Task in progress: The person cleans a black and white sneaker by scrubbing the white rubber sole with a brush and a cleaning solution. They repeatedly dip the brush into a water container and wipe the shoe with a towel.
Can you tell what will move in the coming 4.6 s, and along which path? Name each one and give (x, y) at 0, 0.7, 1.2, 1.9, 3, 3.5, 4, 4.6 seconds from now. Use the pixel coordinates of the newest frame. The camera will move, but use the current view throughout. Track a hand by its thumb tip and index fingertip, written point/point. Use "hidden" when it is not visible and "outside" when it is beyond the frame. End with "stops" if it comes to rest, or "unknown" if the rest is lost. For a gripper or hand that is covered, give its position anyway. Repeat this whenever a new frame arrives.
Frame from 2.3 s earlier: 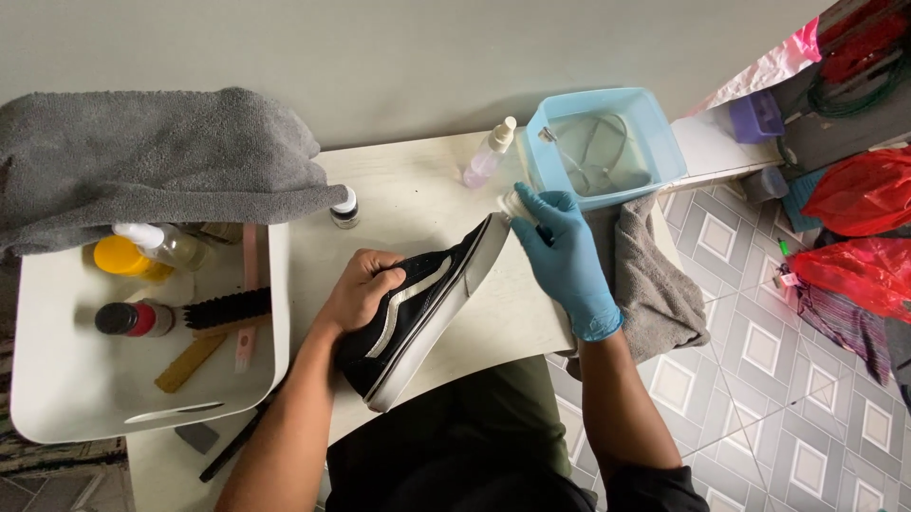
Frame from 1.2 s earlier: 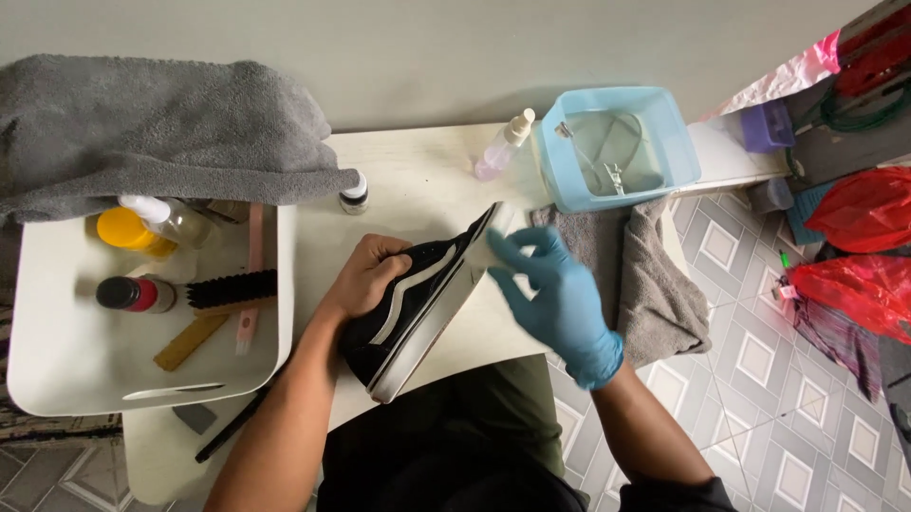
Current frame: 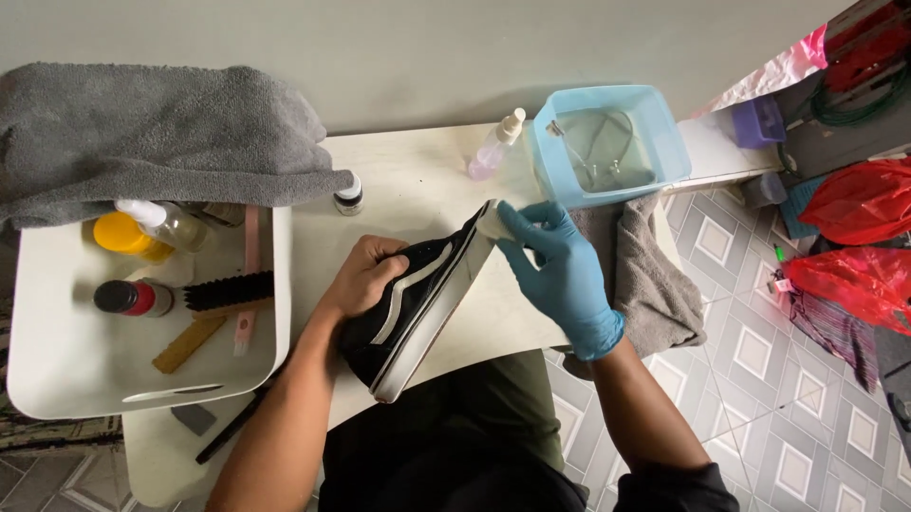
black-handled brush with white bristles: (518, 239) (513, 233) (515, 236) (528, 224) (478, 276) (520, 227) (502, 249) (523, 222)
right hand: (507, 242)/(500, 209) (495, 256)/(481, 226) (509, 239)/(499, 205) (517, 223)/(506, 189) (471, 281)/(452, 250) (511, 226)/(505, 196) (491, 250)/(478, 217) (506, 222)/(500, 187)

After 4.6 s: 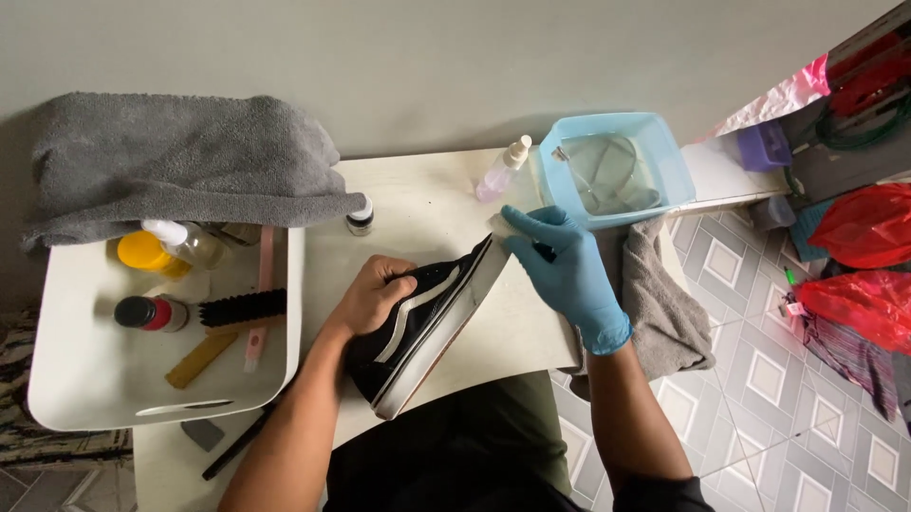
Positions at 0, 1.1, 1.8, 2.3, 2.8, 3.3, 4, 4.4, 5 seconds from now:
black-handled brush with white bristles: (530, 243) (506, 280) (532, 259) (500, 286) (555, 247) (596, 287) stops
small clear-handled toothbrush: (578, 176) (578, 176) (578, 176) (578, 176) (578, 176) (578, 176) (578, 176) (579, 164) (628, 156)
right hand: (513, 243)/(507, 209) (496, 282)/(484, 253) (519, 255)/(511, 225) (487, 288)/(476, 256) (528, 241)/(531, 211) (610, 227)/(612, 211) (580, 179)/(580, 171) (571, 173)/(576, 159) (624, 166)/(620, 156)

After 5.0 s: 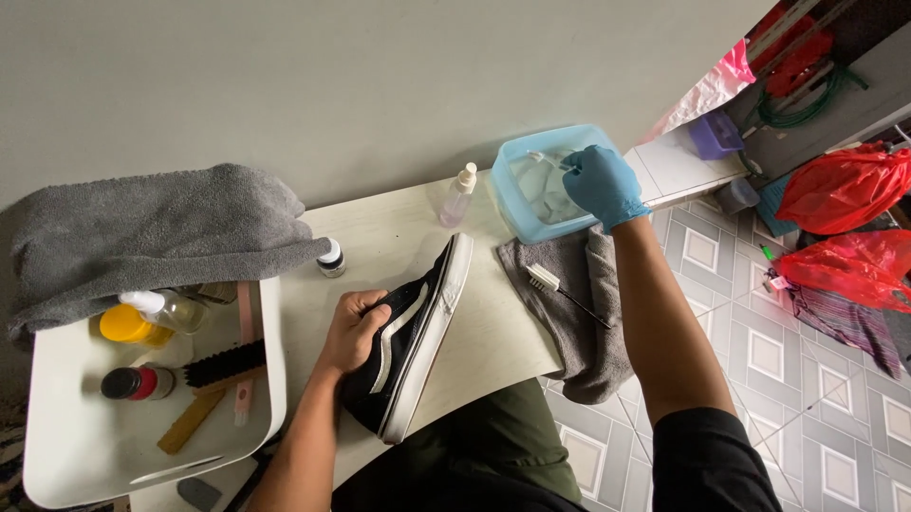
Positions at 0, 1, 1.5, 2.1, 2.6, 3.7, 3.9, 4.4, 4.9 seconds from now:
small clear-handled toothbrush: (564, 165) (462, 283) (474, 269) (469, 302) (449, 343) (476, 274) (491, 237) (491, 240) (486, 267)
right hand: (570, 174)/(565, 166) (491, 292)/(474, 277) (505, 278)/(487, 265) (493, 311)/(476, 300) (475, 349)/(455, 338) (494, 287)/(479, 275) (506, 255)/(495, 238) (504, 254)/(494, 241) (502, 281)/(490, 267)

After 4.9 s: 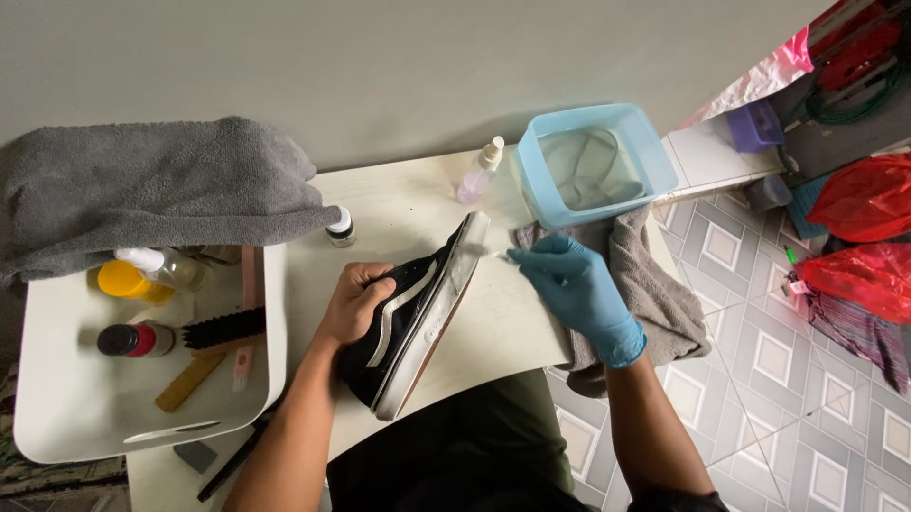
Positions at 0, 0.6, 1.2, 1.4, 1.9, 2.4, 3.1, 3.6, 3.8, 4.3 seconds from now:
black-handled brush with white bristles: (571, 283) (571, 283) (571, 283) (571, 283) (558, 268) (432, 262) (466, 246) (445, 255) (426, 282) (427, 277)
small clear-handled toothbrush: (508, 257) (511, 243) (574, 182) (578, 190) (566, 188) stops
right hand: (521, 270)/(510, 255) (527, 261)/(515, 249) (580, 190)/(569, 174) (583, 189)/(576, 165) (563, 278)/(568, 257) (470, 276)/(461, 243) (495, 250)/(485, 230) (479, 262)/(460, 239) (468, 291)/(456, 277) (478, 278)/(461, 252)

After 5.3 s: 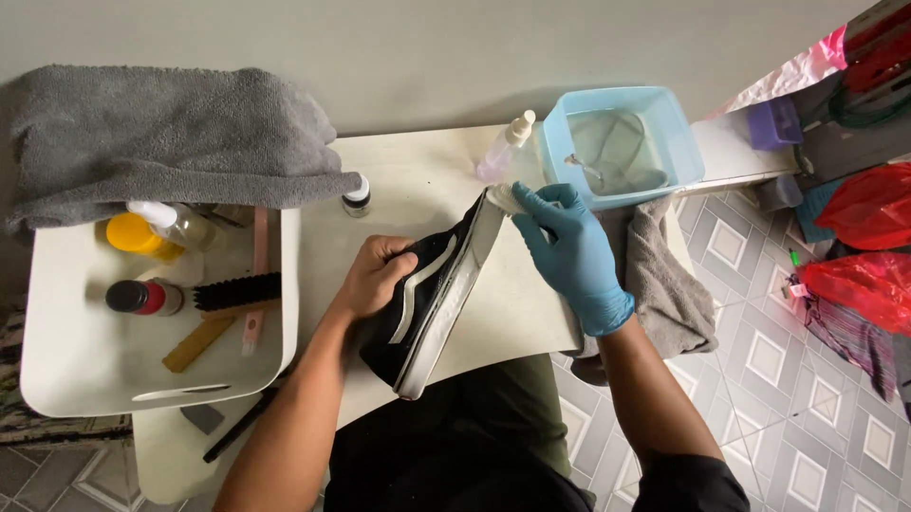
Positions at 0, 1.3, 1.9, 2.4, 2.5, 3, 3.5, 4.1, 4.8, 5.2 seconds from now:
black-handled brush with white bristles: (531, 219) (532, 203) (513, 232) (524, 223) (501, 244) (527, 233) (490, 284) (484, 286) (542, 245) (542, 245)
small gray-brown towel: (658, 286) (658, 286) (658, 286) (658, 286) (658, 286) (658, 286) (658, 286) (658, 286) (658, 286) (637, 291)
right hand: (524, 218)/(517, 189) (519, 209)/(512, 178) (500, 237)/(487, 204) (516, 226)/(503, 193) (503, 253)/(484, 222) (523, 231)/(513, 201) (487, 287)/(470, 263) (483, 294)/(465, 265) (672, 265)/(720, 238) (707, 326)/(716, 301)

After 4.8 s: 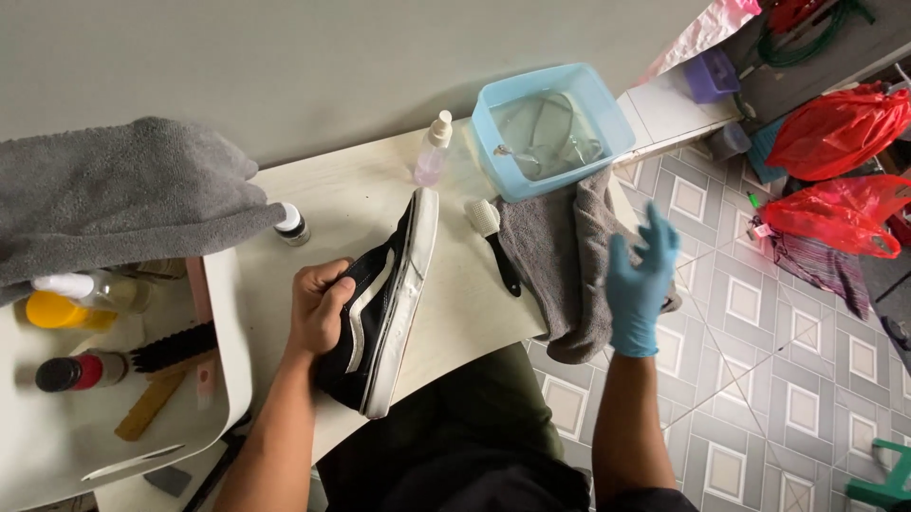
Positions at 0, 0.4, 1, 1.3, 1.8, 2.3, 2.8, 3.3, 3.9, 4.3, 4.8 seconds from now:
black and white sneaker: (382, 306) (382, 304) (384, 305) (402, 306) (400, 306) (410, 302) (410, 302) (411, 304) (429, 321) (427, 325) (427, 335)
small gray-brown towel: (579, 267) (583, 267) (566, 292) (508, 276) (502, 250) (498, 273) (520, 267) (518, 272) (547, 258) (541, 256) (519, 226)
left hand: (352, 279)/(330, 306) (353, 279)/(331, 307) (357, 278)/(327, 299) (386, 283)/(364, 313) (389, 290)/(369, 314) (388, 290)/(365, 311) (394, 289)/(373, 315) (394, 287)/(370, 304) (422, 311)/(442, 289) (418, 302)/(441, 285) (422, 307)/(440, 308)
right hand: (615, 234)/(653, 201) (666, 285)/(670, 260) (726, 342)/(720, 358) (462, 354)/(467, 339) (448, 275)/(434, 252) (465, 375)/(450, 391) (447, 286)/(423, 227) (490, 358)/(485, 347) (469, 239)/(449, 211) (485, 231)/(464, 218) (512, 269)/(499, 264)

